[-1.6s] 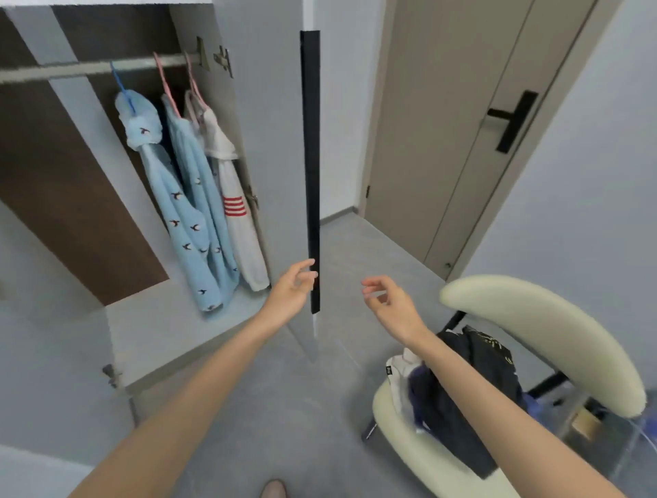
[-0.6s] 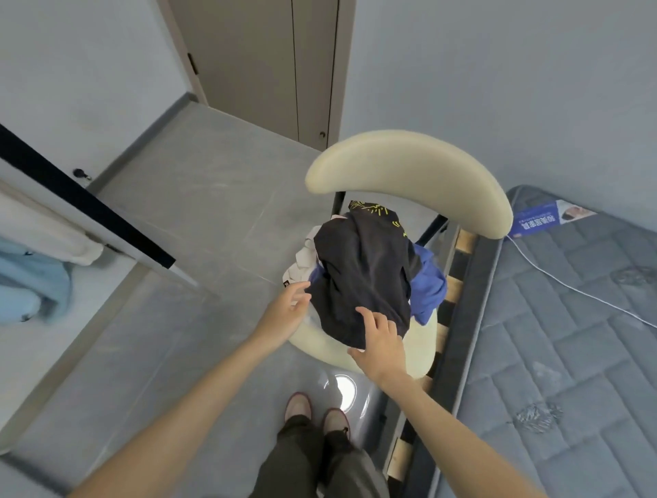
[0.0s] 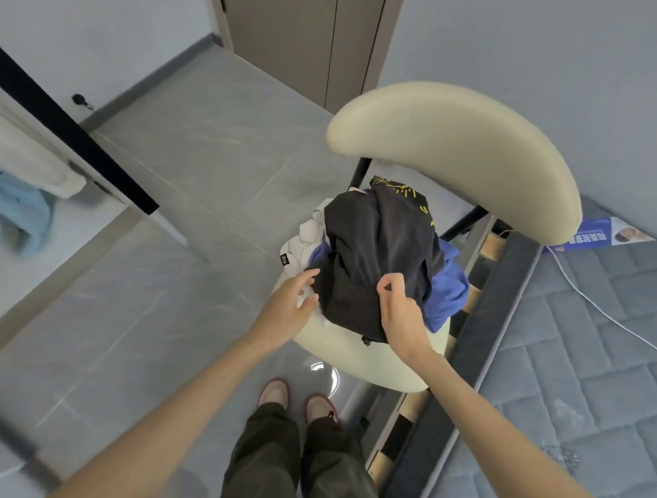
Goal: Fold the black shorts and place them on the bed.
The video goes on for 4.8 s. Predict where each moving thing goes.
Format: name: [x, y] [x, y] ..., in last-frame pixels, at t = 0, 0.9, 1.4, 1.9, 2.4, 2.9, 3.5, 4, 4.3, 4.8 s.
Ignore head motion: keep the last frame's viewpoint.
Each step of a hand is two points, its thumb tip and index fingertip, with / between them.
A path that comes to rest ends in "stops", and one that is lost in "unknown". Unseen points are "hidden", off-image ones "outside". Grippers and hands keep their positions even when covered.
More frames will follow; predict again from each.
black shorts with yellow print: [378, 257] [382, 292] [438, 329] [418, 408] outside outside [272, 444] [240, 450] [231, 462] outside
left hand: [314, 294]/[319, 268] [327, 296]/[340, 284] [393, 369]/[420, 341] unknown
right hand: [382, 291]/[378, 287] [407, 328]/[421, 294] [563, 392]/[588, 384] outside outside [236, 458]/[176, 452] outside outside outside/[211, 481] outside/[218, 446]

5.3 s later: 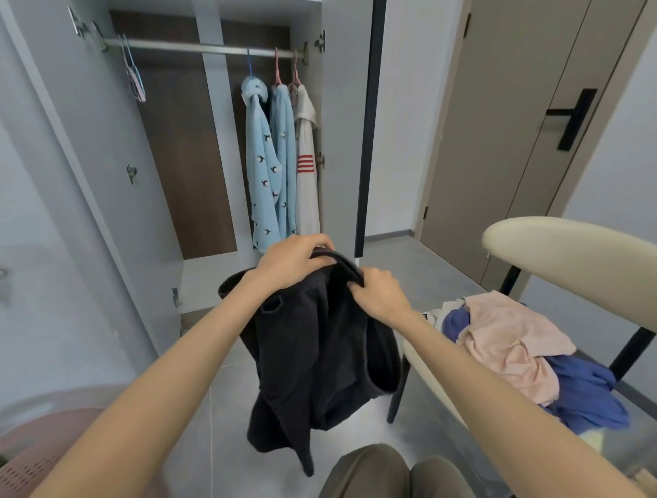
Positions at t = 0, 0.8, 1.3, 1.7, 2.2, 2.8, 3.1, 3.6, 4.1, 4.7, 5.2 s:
black shorts with yellow print: [313, 347] [359, 346] [369, 328] [359, 336] [369, 332] [419, 301] [561, 335] outside outside outside outside
left hand: [335, 255]/[334, 250] [362, 269]/[352, 280] [367, 291]/[361, 256] [353, 273]/[364, 259] [352, 281]/[344, 269] [437, 218]/[422, 191] [629, 245]/[615, 212] outside unknown
right hand: [352, 283]/[354, 284] [367, 283]/[371, 260] [378, 254]/[395, 231] [387, 262]/[396, 246] [419, 246]/[407, 233] [504, 199]/[500, 183] outside outside unknown

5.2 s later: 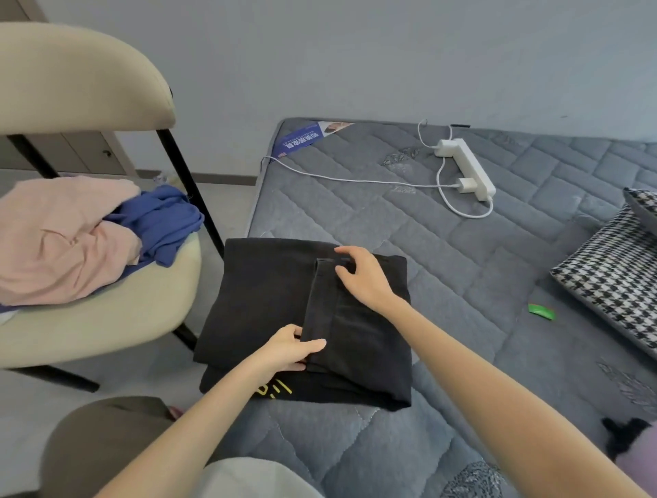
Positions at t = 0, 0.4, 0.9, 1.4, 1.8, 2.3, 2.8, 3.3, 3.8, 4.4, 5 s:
black shorts with yellow print: [303, 318] [306, 317] [303, 320] [299, 318] [237, 313] [241, 311] [293, 298] [317, 310] stops
left hand: [324, 339]/[312, 334] [321, 325]/[306, 325] [343, 333]/[334, 299] [304, 314]/[309, 299] [210, 278]/[230, 292] [220, 301]/[216, 301] [264, 283]/[258, 279] [319, 302]/[298, 269] [345, 330]/[304, 281] [368, 355]/[341, 288] [330, 354]/[272, 300]
right hand: [337, 265]/[335, 249] [341, 300]/[347, 271] [393, 304]/[425, 284] [351, 270]/[372, 252] [260, 277]/[254, 258] [265, 289]/[295, 267] [327, 265]/[346, 250] [334, 282]/[328, 259] [363, 253]/[356, 242] [370, 255]/[372, 258] [288, 279]/[276, 274]

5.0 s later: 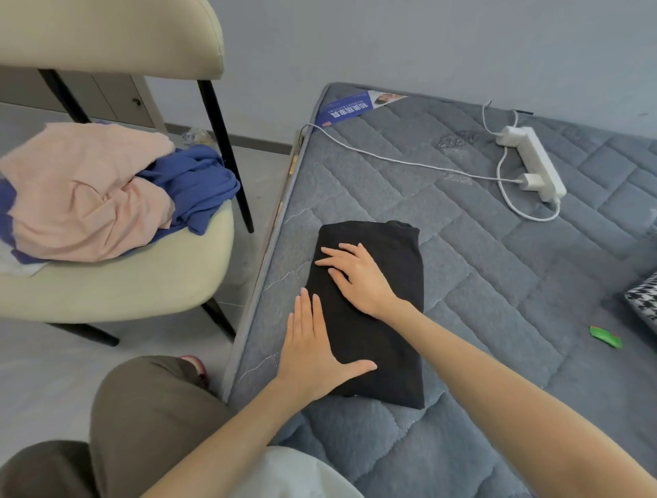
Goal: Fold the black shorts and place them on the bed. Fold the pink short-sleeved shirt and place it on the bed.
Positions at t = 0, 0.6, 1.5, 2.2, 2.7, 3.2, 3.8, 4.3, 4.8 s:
pink short-sleeved shirt: [84, 192] [84, 192] [84, 192] [84, 192] [90, 189] [58, 186] [31, 160] outside outside
left hand: [376, 359]/[314, 289] [366, 368]/[311, 298] [234, 292]/[236, 272] outside outside outside outside unknown
right hand: [332, 268]/[318, 260] [356, 256]/[357, 232] [301, 231]/[297, 209] [88, 226]/[82, 206] [85, 228]/[91, 235] [37, 167]/[31, 174] outside unknown

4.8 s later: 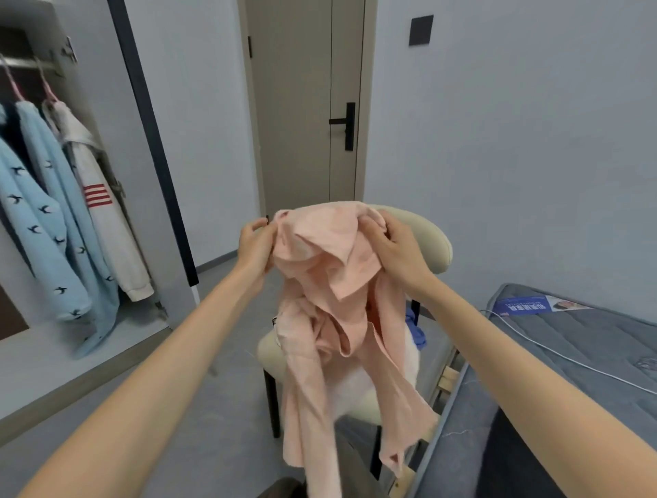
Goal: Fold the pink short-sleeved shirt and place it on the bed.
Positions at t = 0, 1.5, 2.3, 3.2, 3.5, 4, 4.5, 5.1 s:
pink short-sleeved shirt: [339, 308] [348, 341] [386, 325] [392, 343] [392, 338] [400, 337] [403, 341] [403, 343]
left hand: [279, 220]/[279, 221] [363, 192]/[361, 200] [328, 241]/[331, 251] [369, 265]/[360, 249] [360, 316]/[355, 294] [371, 329]/[383, 306] [345, 299]/[330, 310] [339, 304]/[337, 299]
right hand: [361, 218]/[358, 235] [374, 233]/[382, 256] [452, 209]/[450, 222] [402, 211]/[403, 226] [412, 196]/[400, 199] [420, 197]/[411, 198] [470, 207]/[461, 208] [481, 202]/[472, 202]

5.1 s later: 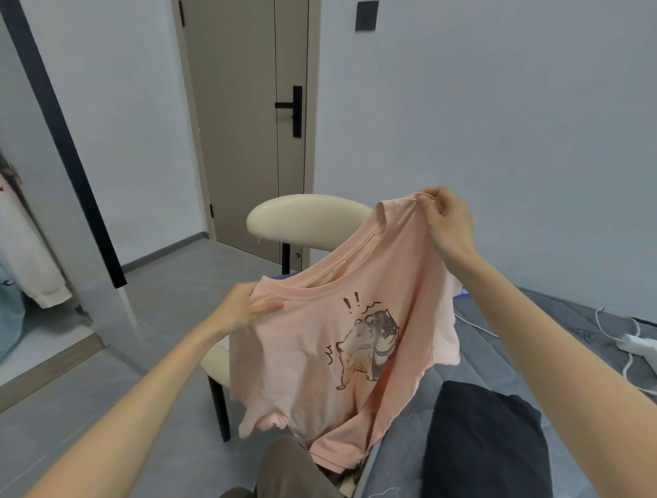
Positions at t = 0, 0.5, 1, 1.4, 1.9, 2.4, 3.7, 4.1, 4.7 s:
pink short-sleeved shirt: [351, 339] [326, 321] [402, 228] [640, 195] [579, 427] [533, 418] [497, 458] [503, 459] [506, 461]
left hand: [284, 304]/[281, 299] [214, 197]/[220, 221] outside outside [522, 208]/[497, 223] [500, 265]/[484, 277] [532, 427]/[522, 403] [537, 425]/[527, 393] [565, 490]/[531, 415]
right hand: [424, 195]/[415, 196] [407, 170]/[418, 174] outside unknown

